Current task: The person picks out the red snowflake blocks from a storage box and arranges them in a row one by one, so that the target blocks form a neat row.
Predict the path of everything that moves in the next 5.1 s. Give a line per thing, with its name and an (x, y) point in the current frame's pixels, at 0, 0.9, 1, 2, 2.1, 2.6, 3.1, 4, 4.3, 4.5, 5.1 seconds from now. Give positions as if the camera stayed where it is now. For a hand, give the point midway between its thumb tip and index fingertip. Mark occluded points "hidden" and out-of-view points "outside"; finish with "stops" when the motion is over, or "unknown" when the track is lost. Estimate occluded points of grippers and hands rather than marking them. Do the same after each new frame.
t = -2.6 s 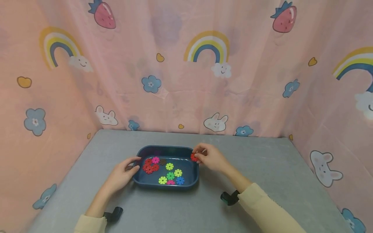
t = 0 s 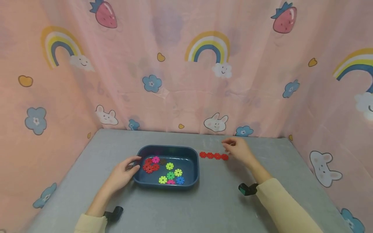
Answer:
red snowflake block: (149, 170) (149, 170) (149, 170) (149, 170) (149, 170) (149, 170) (151, 169) (170, 162) (182, 160) (191, 160) (219, 154)
right hand: (227, 143) (190, 148) (186, 149) (156, 162) (155, 164) (156, 168) (158, 166) (176, 160) (188, 159) (197, 158) (225, 152)

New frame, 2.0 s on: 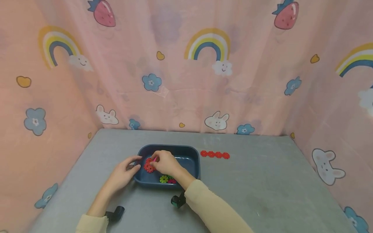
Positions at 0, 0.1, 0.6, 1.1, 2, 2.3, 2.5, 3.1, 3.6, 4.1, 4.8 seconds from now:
red snowflake block: (150, 169) (150, 169) (150, 170) (152, 168) (171, 161) (183, 160) (192, 159) (220, 153) (235, 153) (234, 156) (234, 156)
right hand: (157, 161) (156, 163) (157, 168) (159, 166) (177, 160) (189, 158) (197, 157) (226, 151) (240, 150) stops

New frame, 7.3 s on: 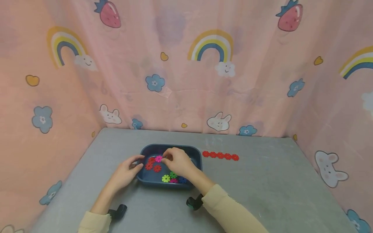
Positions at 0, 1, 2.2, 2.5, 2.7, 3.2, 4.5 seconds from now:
red snowflake block: (157, 168) (157, 169) (157, 169) (158, 167) (159, 165) (172, 160) (224, 153)
right hand: (168, 159) (163, 169) (163, 167) (165, 165) (166, 164) (179, 160) (230, 152)

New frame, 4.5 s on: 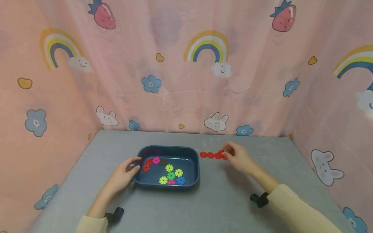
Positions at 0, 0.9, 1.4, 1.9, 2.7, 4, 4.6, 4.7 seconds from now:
red snowflake block: (221, 153) (240, 155) stops
right hand: (227, 152) (246, 153) (246, 154) (246, 150) (226, 142) (172, 151) (156, 159) (155, 161)

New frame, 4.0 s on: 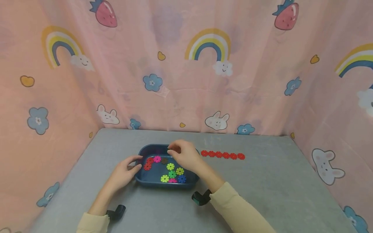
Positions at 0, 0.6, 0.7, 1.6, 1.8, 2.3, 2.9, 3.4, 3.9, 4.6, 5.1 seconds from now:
red snowflake block: (147, 166) (147, 166) (147, 166) (148, 168) (148, 168) (148, 169) (149, 169) (149, 168) (151, 168) (165, 167) (186, 159)
right hand: (173, 150) (157, 158) (156, 159) (154, 167) (154, 167) (155, 167) (156, 167) (157, 166) (158, 167) (171, 164) (190, 158)

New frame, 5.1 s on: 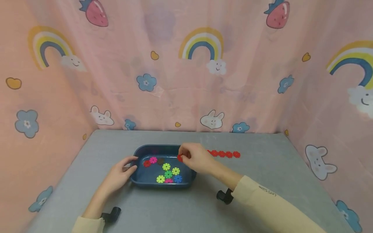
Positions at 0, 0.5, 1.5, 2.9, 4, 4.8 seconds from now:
red snowflake block: (181, 158) (210, 146) (244, 147) (244, 155) stops
right hand: (185, 157) (214, 145) (249, 144) (250, 148) (212, 146) (179, 153)

